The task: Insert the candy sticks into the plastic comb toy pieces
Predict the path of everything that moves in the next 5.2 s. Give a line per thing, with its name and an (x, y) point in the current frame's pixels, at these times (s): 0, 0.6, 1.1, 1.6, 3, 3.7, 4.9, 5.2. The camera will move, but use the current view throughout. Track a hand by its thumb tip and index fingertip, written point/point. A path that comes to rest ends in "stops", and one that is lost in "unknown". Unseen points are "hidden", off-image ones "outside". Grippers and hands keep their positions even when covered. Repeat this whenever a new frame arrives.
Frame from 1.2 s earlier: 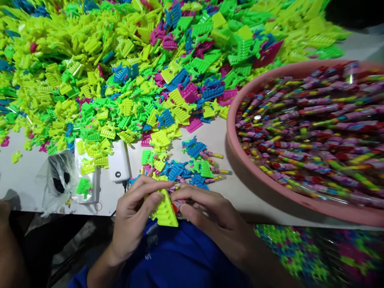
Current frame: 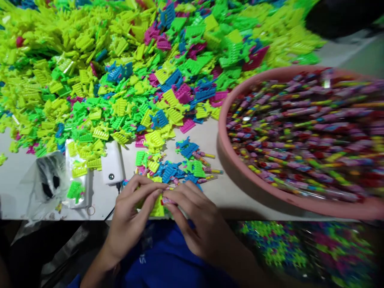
pink wrapped candy stick with red cap: (170, 202) (170, 172) stops
yellow plastic comb toy: (157, 206) (152, 175) (149, 167) stops
bunch of red-capped candy sticks: hidden hidden hidden hidden hidden (279, 122) (268, 142) (256, 142)
left hand: (157, 192)/(172, 185) (156, 173)/(162, 166) (142, 174)/(146, 170) (142, 173)/(147, 170) (136, 176)/(141, 173) (138, 177)/(142, 174) (136, 176)/(142, 174) (142, 175)/(147, 174)
right hand: (168, 203)/(154, 203) (271, 143)/(263, 135) (277, 127)/(268, 132) (248, 131)/(244, 120) (235, 125)/(244, 138) (245, 113)/(246, 127) (242, 142)/(244, 143) (231, 149)/(237, 149)

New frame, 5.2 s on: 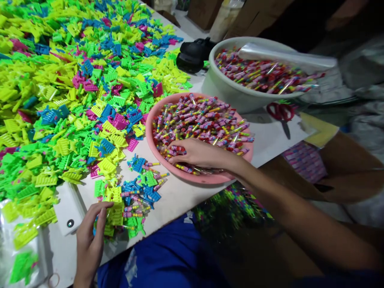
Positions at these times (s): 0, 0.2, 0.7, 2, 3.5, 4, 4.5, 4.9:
bunch of red-capped candy sticks: (179, 150) (180, 150) (183, 152) (123, 193) (136, 237) (130, 213) (130, 219) (139, 212)
left hand: (104, 211)/(111, 207) (106, 211)/(112, 206) (104, 215)/(111, 209) (119, 203)/(116, 183) (138, 249)/(132, 229) (123, 226)/(123, 215) (94, 216)/(99, 209) (97, 230)/(101, 215)
right hand: (167, 160)/(172, 158) (168, 161)/(167, 157) (173, 166)/(174, 161) (111, 198)/(109, 187) (121, 227)/(117, 236) (117, 220)/(117, 211) (114, 224)/(121, 221) (127, 201)/(130, 208)

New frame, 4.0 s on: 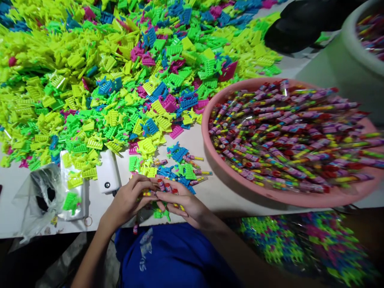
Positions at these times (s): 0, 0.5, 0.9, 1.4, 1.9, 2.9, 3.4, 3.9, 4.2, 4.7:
bunch of red-capped candy sticks: (164, 192) (165, 197) (177, 194) (156, 244) (163, 168) (159, 206) (168, 208) (164, 211) (159, 207) (175, 206)
green plastic comb toy: (71, 202) (71, 202) (71, 202) (71, 202) (71, 202) (71, 202) (71, 202) (71, 202) (75, 205) (132, 208)
left hand: (156, 201)/(156, 191) (131, 182)/(134, 179) (133, 195)/(138, 184) (142, 265)/(147, 231) (136, 231)/(143, 218) (159, 236)/(150, 191) (173, 235)/(177, 205) (152, 248)/(147, 214) (84, 206)/(81, 197) (130, 204)/(128, 190)
right hand: (154, 193)/(150, 186) (149, 196)/(153, 196) (168, 180)/(165, 188) (137, 237)/(144, 239) (169, 168)/(162, 165) (149, 206)/(148, 192) unknown

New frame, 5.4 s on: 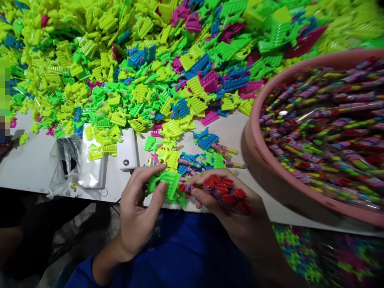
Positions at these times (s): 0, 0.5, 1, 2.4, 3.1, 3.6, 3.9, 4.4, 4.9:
bunch of red-capped candy sticks: (226, 194) (209, 208) (203, 205) (231, 197) (234, 195) (232, 202) (236, 212) (202, 202) (260, 168)
green plastic comb toy: (166, 185) (172, 184) (164, 179) (165, 190) (170, 198) (167, 202) (165, 206) (162, 191) (200, 153)
pink wrapped candy stick with red cap: (187, 189) hidden hidden (192, 186) (191, 194) (187, 201) (187, 205) (178, 191) (218, 159)
left hand: (166, 183)/(171, 167) (161, 194)/(177, 189) (162, 181)/(160, 170) (157, 203)/(162, 192) (174, 195)/(178, 182) (173, 201)/(178, 189) (173, 203)/(176, 191) (160, 184)/(168, 170) (105, 158)/(103, 150)
right hand: (189, 183)/(193, 187) (197, 198)/(190, 187) (206, 199)/(189, 182) (190, 184)/(201, 192) (189, 190)/(196, 193) (185, 195)/(193, 202) (184, 201)/(192, 205) (190, 198)/(185, 191) (230, 164)/(236, 159)

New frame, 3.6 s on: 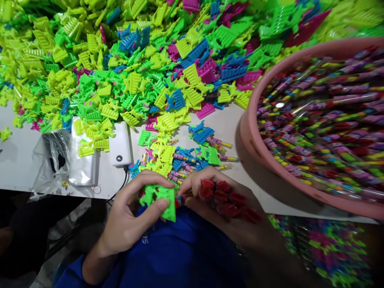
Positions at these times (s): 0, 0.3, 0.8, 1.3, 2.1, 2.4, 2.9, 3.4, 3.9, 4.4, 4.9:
bunch of red-capped candy sticks: (227, 200) (231, 210) (196, 198) (253, 162) (221, 184) (230, 187) (221, 194) (226, 201) (246, 203) (224, 204) (229, 207)
green plastic comb toy: (161, 201) (159, 205) (156, 188) (194, 148) stops
yellow plastic comb toy: (101, 144) (101, 144) (101, 144) (98, 148) (156, 174) (158, 174) (166, 184) (173, 186) (153, 173) (164, 179) (170, 185)
pink wrapped candy stick with red cap: (182, 201) (182, 205) (172, 189) (212, 154) stops
pink wrapped candy stick with red cap: hidden hidden hidden hidden (184, 180) (190, 183) (186, 189) (187, 192) (195, 187) (181, 193) (185, 194)
left hand: (167, 200)/(172, 188) (166, 202)/(170, 191) (154, 182)/(162, 167) (96, 155)/(94, 147) (154, 184)/(153, 178) (148, 179)/(154, 170) (157, 187)/(158, 176) (164, 187)/(168, 183) (153, 176)/(151, 173) (162, 186)/(151, 178) (167, 187)/(163, 180)
right hand: (179, 193)/(187, 200) (178, 199)/(186, 203) (184, 194)/(179, 189) (223, 159)/(229, 153) (182, 182)/(184, 179) (189, 183)/(184, 182) (181, 189)/(180, 189) (182, 192)/(183, 191) (194, 189)/(194, 189) (180, 192)/(178, 192) (184, 193)/(185, 196)

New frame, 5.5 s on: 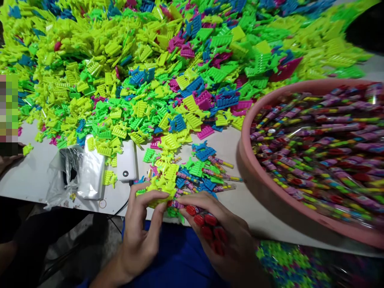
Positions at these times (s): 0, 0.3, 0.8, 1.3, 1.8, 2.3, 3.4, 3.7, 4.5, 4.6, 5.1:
bunch of red-capped candy sticks: (208, 227) (222, 206) (220, 207) (218, 207) (215, 207) (225, 218) (230, 248) (231, 242) (218, 204) (225, 202) (229, 200)
yellow plastic comb toy: (161, 198) (179, 186) (195, 173) (195, 173) (195, 173) (195, 173) (195, 173) (195, 173) (195, 173) hidden hidden
green plastic comb toy: (151, 156) (151, 156) (151, 162) (152, 193) (159, 197) (164, 198) (170, 227) (162, 210) (184, 185) (191, 182) (208, 168)
yellow plastic comb toy: hidden hidden hidden hidden hidden hidden (172, 143) (172, 143) (172, 143) (170, 143) (160, 143)
pink wrapped candy stick with red cap: (178, 204) (196, 192) (200, 189) (205, 186) (212, 181) (212, 181) hidden hidden hidden hidden hidden
pink wrapped candy stick with red cap: hidden hidden hidden hidden (182, 201) (185, 198) (186, 220) (185, 214) (201, 190) (207, 187) (228, 175)
left hand: (160, 208)/(165, 198) (148, 175)/(154, 162) (157, 168)/(158, 160) (153, 188)/(146, 179) (162, 197)/(157, 176) (164, 197)/(161, 184) (155, 235)/(166, 229) (158, 222)/(170, 229) (154, 158)/(159, 148) (162, 150)/(168, 142) (165, 145)/(161, 147)
right hand: (185, 213)/(176, 206) (195, 196)/(193, 192) unknown

